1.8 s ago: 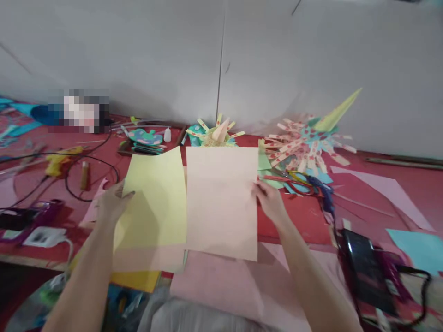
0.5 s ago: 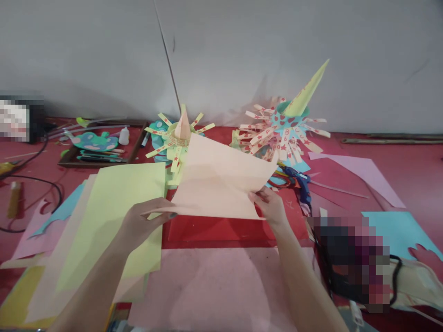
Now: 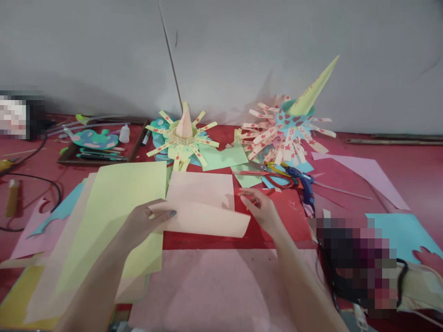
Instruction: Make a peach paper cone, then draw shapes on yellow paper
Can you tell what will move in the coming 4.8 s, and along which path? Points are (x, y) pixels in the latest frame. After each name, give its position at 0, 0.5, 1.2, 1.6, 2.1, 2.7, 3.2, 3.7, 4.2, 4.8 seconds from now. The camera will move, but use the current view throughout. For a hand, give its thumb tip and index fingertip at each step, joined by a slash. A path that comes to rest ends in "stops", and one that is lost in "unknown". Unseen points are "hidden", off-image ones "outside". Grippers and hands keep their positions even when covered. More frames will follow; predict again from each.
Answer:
peach paper sheet: (204, 203) (201, 203) (197, 206) (197, 204) (197, 202) (197, 196) (197, 195) (192, 198) stops
left hand: (175, 211)/(174, 211) (167, 208)/(168, 207) (217, 247)/(226, 221) (211, 237)/(226, 217) (204, 227)/(218, 213) (225, 221)/(222, 212) (225, 219)/(223, 217) (222, 222)/(226, 206) (215, 216)/(223, 204) (218, 214)/(221, 208)
right hand: (243, 198)/(240, 193) (242, 205)/(232, 206) (225, 222)/(220, 227) (226, 224)/(224, 231) (233, 217)/(223, 217) (232, 211)/(226, 213) (231, 210)/(224, 211) (233, 207)/(226, 208) (233, 209)/(225, 208) (236, 209)/(227, 207)

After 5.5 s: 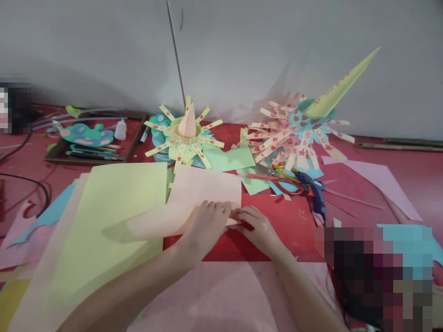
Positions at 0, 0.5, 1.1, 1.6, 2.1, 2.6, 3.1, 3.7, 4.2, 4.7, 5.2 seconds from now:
red pen: (262, 177) (262, 177) (262, 177) (262, 177) (253, 180) (273, 183) (276, 187) stops
left hand: (227, 222)/(225, 211) (221, 219)/(226, 211) (227, 224)/(229, 209) (218, 218)/(226, 214) (224, 220)/(224, 218) (226, 221)/(224, 217) (226, 219)/(224, 212) (226, 219)/(225, 214) (221, 220)/(226, 215) stops
right hand: (234, 224)/(232, 221) (235, 223)/(232, 214) (233, 222)/(231, 220) (248, 202)/(241, 198) (257, 180)/(256, 178) (267, 183)/(265, 182) (237, 210)/(232, 208) (235, 215)/(231, 215) (237, 221)/(230, 217) (236, 220)/(232, 214) (236, 216)/(232, 216)

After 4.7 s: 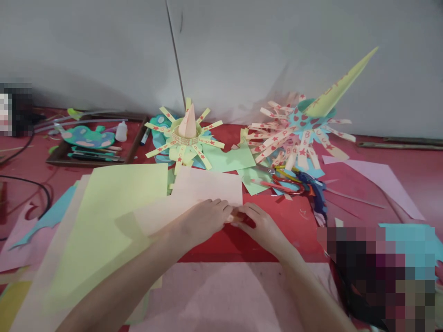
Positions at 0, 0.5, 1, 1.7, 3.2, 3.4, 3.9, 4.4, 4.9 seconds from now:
peach paper sheet: (192, 199) (192, 198) (193, 198) (193, 198) (196, 193) stops
left hand: (222, 220)/(228, 215) (222, 218)/(225, 214) (218, 219)/(222, 219) (217, 218)/(222, 217) (224, 214)/(229, 214) (223, 214)/(230, 213) (225, 212)/(233, 210) (224, 213)/(227, 216) (227, 212)/(232, 212)
right hand: (237, 220)/(233, 214) (237, 217)/(233, 216) (236, 216)/(233, 215) (235, 220)/(233, 216) (240, 216)/(241, 219) stops

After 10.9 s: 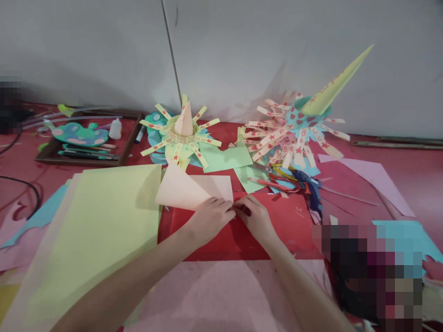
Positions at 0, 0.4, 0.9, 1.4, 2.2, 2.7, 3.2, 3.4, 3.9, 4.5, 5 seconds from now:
peach paper sheet: (192, 191) (192, 191) (192, 191) (194, 189) (196, 187) (196, 186) (197, 181) (198, 181) (198, 181) (203, 176) (205, 175)
right hand: (236, 207)/(234, 208) (236, 208)/(234, 209) (236, 208)/(235, 209) (237, 218)/(236, 219) (242, 212)/(237, 213) (243, 217)/(236, 213) (223, 245)/(224, 224) (217, 246)/(225, 222) (216, 244)/(225, 220) (219, 242)/(222, 222) (217, 242)/(222, 224)

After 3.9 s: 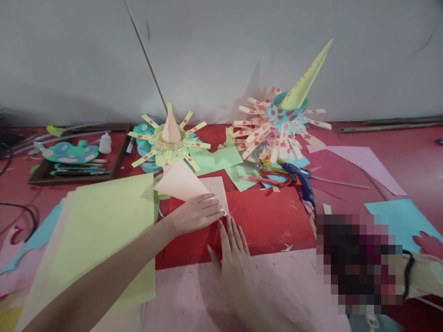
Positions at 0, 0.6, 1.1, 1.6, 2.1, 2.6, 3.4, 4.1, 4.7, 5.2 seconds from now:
peach paper sheet: (190, 186) (194, 180) (197, 179) (199, 177) (199, 175) (186, 185) (174, 219) (172, 225) stops
right hand: (213, 245)/(219, 221) (215, 243)/(217, 223) (214, 243)/(217, 225) (215, 243)/(217, 226) (223, 240)/(219, 225) (226, 238)/(223, 224) (239, 232)/(228, 221) (242, 231)/(229, 221) (241, 232)/(229, 218) (239, 231)/(230, 217)

